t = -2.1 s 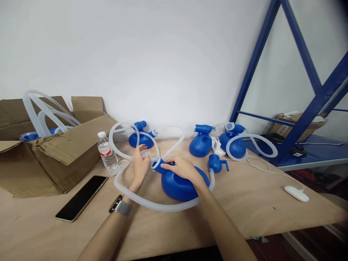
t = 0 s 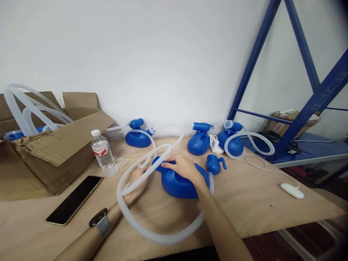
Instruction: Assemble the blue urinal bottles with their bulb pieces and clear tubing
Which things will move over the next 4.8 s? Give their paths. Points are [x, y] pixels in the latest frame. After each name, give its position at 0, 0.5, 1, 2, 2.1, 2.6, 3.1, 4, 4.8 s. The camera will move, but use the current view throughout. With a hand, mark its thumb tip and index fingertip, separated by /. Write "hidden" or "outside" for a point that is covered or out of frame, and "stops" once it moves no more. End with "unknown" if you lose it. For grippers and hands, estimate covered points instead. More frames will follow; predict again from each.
blue urinal bottle: [182, 182] [184, 182] [184, 183] [177, 173] stops
blue bulb cup with handle: [213, 165] [213, 165] [213, 165] [213, 164] [219, 155] [166, 118] [186, 109] [173, 110] [168, 113]
clear corrugated tube: [126, 212] [125, 217] [124, 222] [124, 222] [130, 222] [159, 193] [184, 179] [211, 151] [187, 172]
right hand: [162, 162]/[163, 163] [163, 160]/[166, 159] [164, 161]/[165, 146] [210, 163]/[216, 156] [215, 156]/[223, 151] [169, 132]/[175, 113] [188, 119]/[198, 106] [186, 114]/[181, 111] [180, 118]/[184, 110]

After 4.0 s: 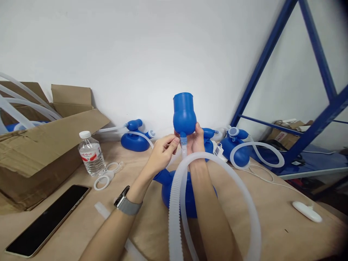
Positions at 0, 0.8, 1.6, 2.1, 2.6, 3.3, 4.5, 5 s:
blue bulb cup with handle: [184, 114] [178, 118] [172, 121] [175, 120] [155, 126] [145, 129] [137, 129] [139, 133]
clear corrugated tube: [223, 165] [194, 191] [162, 147] [174, 196] [160, 190] [162, 167] [153, 185] [153, 206]
left hand: [180, 136]/[175, 151] [179, 142]/[175, 156] [179, 145]/[179, 155] [181, 151]/[184, 148] [167, 130]/[155, 119] [148, 122]/[141, 125] [140, 122]/[116, 124] [139, 123]/[118, 116]
right hand: [195, 120]/[188, 114] [187, 123]/[191, 114] [179, 129]/[182, 116] [184, 124]/[186, 114] [168, 137]/[166, 119] [159, 145]/[158, 150] [154, 137]/[162, 151] [163, 134]/[157, 149]

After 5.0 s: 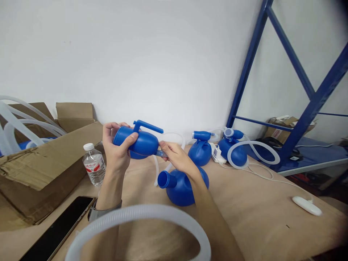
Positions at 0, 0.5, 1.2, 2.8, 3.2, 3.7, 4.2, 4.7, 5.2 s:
blue bulb cup with handle: [137, 142] [142, 138] [113, 140] [110, 136] [91, 135] [82, 133] [39, 136] [106, 148] [134, 187]
clear corrugated tube: [155, 211] [159, 174] [151, 175] [152, 175] [148, 179] [150, 177] [208, 201] [238, 214] [220, 242]
left hand: [137, 133]/[119, 129] [143, 132]/[128, 118] [128, 142]/[127, 126] [118, 129]/[117, 132] [87, 128]/[98, 125] [93, 126]/[88, 127] [88, 131]/[57, 125] [131, 144]/[103, 124] [141, 179]/[135, 174]
right hand: [159, 141]/[155, 155] [159, 137]/[163, 153] [138, 151]/[148, 169] [129, 160]/[132, 155] [152, 147]/[140, 146] [168, 182]/[152, 160] unknown

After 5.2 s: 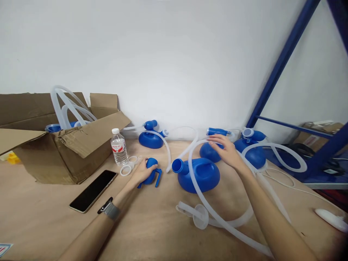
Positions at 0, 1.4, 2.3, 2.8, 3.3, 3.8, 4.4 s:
blue urinal bottle: [198, 175] [197, 179] [196, 183] [197, 182] [193, 183] [191, 174] [190, 175]
blue bulb cup with handle: [151, 170] [157, 165] [157, 165] [157, 165] [157, 165] [151, 169] [148, 152]
clear corrugated tube: [226, 225] [210, 216] stops
white plastic ring: [126, 170] [172, 168] hidden hidden [170, 165] stops
left hand: [156, 164]/[151, 160] [176, 169]/[172, 161] [187, 161]/[188, 157] [189, 168]/[195, 154] [167, 146]/[175, 146] [155, 170]/[150, 160] [151, 152]/[146, 146]
right hand: [211, 142]/[207, 141] [193, 151]/[194, 163] [188, 154]/[190, 165] [188, 156]/[191, 167] [188, 156]/[190, 165] [189, 148]/[188, 151] [159, 166]/[159, 135]

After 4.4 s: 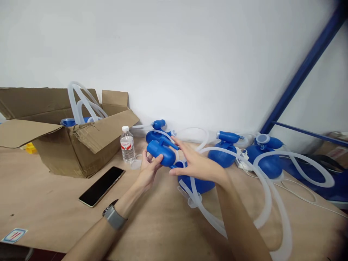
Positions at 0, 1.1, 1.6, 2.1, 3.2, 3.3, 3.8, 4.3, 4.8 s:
blue bulb cup with handle: [162, 153] [211, 147] [202, 152] [202, 151] [201, 146] [200, 145] [197, 141] stops
white plastic ring: [145, 158] [145, 158] [145, 158] [148, 161] [203, 130] [206, 128] [184, 132] stops
left hand: [162, 152]/[155, 146] [149, 164]/[151, 159] [151, 157]/[151, 152] [150, 161]/[150, 157] [166, 138]/[184, 133] [164, 139]/[183, 132] [164, 131]/[181, 121] [180, 132]/[181, 123] [186, 136]/[174, 119]
right hand: [170, 168]/[171, 136] [205, 158]/[198, 135] [202, 163]/[194, 142] [203, 162]/[195, 142] [199, 166]/[192, 136] [198, 166]/[192, 136] [196, 159]/[192, 132] [194, 157]/[192, 131] [186, 154]/[187, 133]

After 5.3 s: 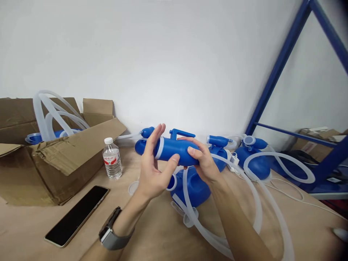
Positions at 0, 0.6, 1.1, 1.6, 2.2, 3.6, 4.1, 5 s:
blue bulb cup with handle: [177, 151] [175, 157] [192, 142] [186, 146] [176, 155] [175, 160] [183, 170] [190, 169]
white plastic ring: [160, 148] [158, 150] [174, 136] [167, 140] [153, 150] hidden hidden hidden
clear cap with strap: [133, 188] [133, 188] [134, 189] [148, 149] [150, 150] [154, 155] [169, 163] hidden
left hand: [177, 153]/[164, 125] [159, 151]/[163, 140] [147, 186]/[140, 179] [160, 149]/[158, 141] [160, 140]/[161, 129] [167, 146]/[173, 138] [174, 158]/[181, 157] [180, 162]/[192, 153]
right hand: [185, 147]/[177, 138] [174, 168]/[171, 144] [189, 154]/[193, 131] [184, 160]/[187, 133] [178, 166]/[173, 142] [198, 183]/[206, 119] [182, 160]/[172, 148] [188, 163]/[192, 143]

